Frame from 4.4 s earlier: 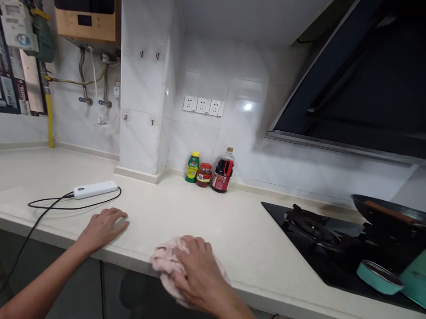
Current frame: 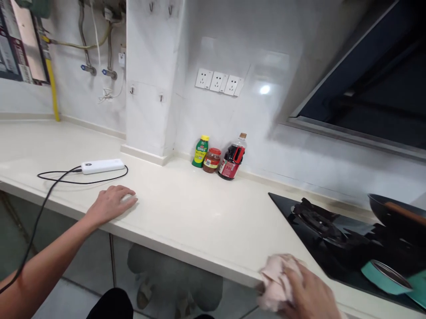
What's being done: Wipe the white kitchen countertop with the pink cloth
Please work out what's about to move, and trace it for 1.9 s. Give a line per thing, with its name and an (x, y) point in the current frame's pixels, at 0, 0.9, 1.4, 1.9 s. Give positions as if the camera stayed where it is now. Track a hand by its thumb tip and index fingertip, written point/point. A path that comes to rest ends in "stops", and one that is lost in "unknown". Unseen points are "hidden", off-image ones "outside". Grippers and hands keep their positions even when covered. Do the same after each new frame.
pink cloth: (280, 282) (173, 250) (188, 253) (201, 255)
right hand: (286, 295)/(280, 268) (173, 250)/(170, 238) unknown

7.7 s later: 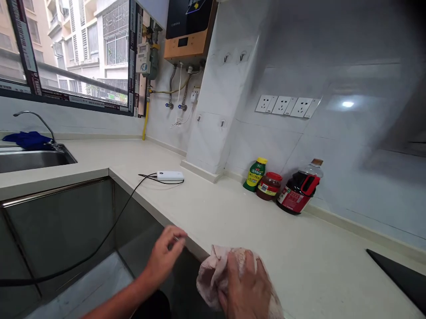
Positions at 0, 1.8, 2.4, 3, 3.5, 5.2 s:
pink cloth: (228, 279) outside (193, 240) (304, 306) outside outside
left hand: (184, 239)/(188, 238) (194, 206)/(189, 201) stops
right hand: (228, 281)/(228, 254) outside/(310, 309) (202, 245)/(198, 225) unknown

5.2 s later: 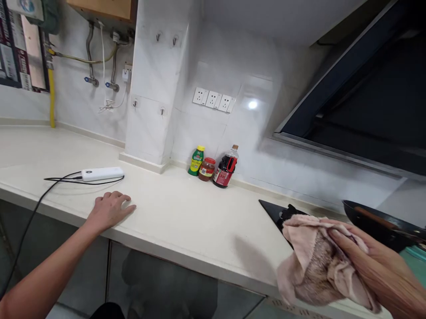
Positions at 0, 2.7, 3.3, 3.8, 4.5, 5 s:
pink cloth: (321, 261) hidden (233, 223) (161, 238) (253, 212) (251, 219)

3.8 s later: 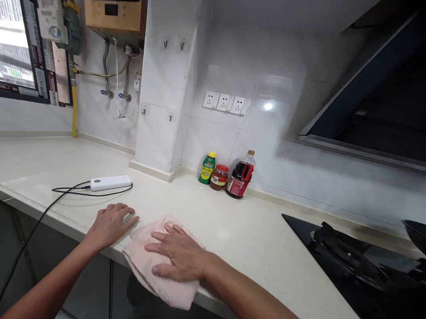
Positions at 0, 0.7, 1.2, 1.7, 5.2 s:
pink cloth: (163, 263) (277, 231) (274, 239) (270, 249) (303, 292)
right hand: (153, 274)/(147, 245) (275, 223)/(274, 226) unknown

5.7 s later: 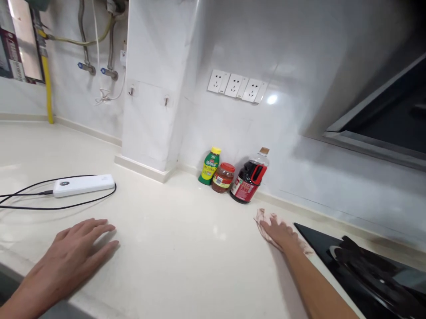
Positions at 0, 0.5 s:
pink cloth: (276, 230) (206, 199)
right hand: (262, 220)/(270, 217) (194, 195)/(202, 189)

